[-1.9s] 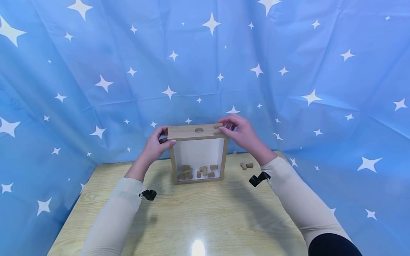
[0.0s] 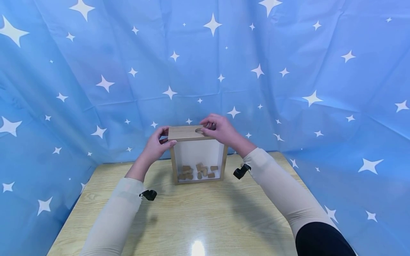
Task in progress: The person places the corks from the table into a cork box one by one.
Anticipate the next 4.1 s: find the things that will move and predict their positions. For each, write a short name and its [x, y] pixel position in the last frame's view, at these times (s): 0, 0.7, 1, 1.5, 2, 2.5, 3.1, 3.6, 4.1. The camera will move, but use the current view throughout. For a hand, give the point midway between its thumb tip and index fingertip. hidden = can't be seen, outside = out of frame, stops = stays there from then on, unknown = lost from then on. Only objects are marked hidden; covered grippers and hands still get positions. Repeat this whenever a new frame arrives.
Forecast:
right hand: [206, 128] [235, 129] [241, 137] [254, 149] [257, 158] [257, 164] [255, 165] [255, 167] [257, 163]

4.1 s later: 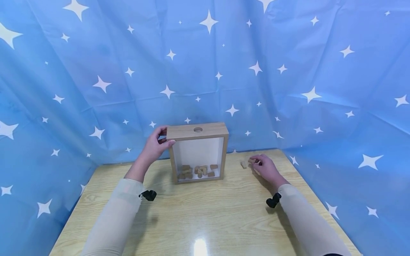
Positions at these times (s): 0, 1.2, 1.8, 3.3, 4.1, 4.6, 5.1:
brown cork: [252, 161] [244, 141] [241, 135] [222, 124] [201, 126] [198, 128] [197, 130]
right hand: [256, 161] [249, 142] [246, 137] [226, 125] [209, 127] [206, 128] [203, 128]

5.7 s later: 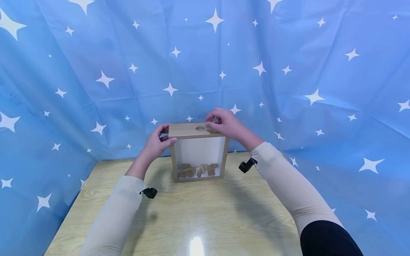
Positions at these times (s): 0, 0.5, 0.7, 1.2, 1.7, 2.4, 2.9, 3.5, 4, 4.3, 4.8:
pale beige cork: [244, 165] [244, 165] [244, 165] [244, 165] [244, 165] [244, 164] [244, 164] [246, 163] [243, 159] [241, 156] [241, 147]
right hand: [211, 123] [228, 121] [239, 124] [249, 145] [250, 158] [249, 161] [247, 163] [249, 163] [247, 158] [245, 156] [246, 147]

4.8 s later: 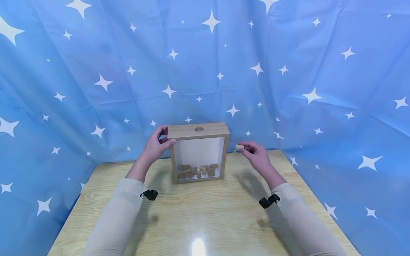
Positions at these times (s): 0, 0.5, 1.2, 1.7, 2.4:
pale beige cork: [240, 147] [239, 136] [232, 127] [217, 126] [203, 126]
right hand: [244, 147] [245, 137] [238, 127] [224, 126] [212, 125]

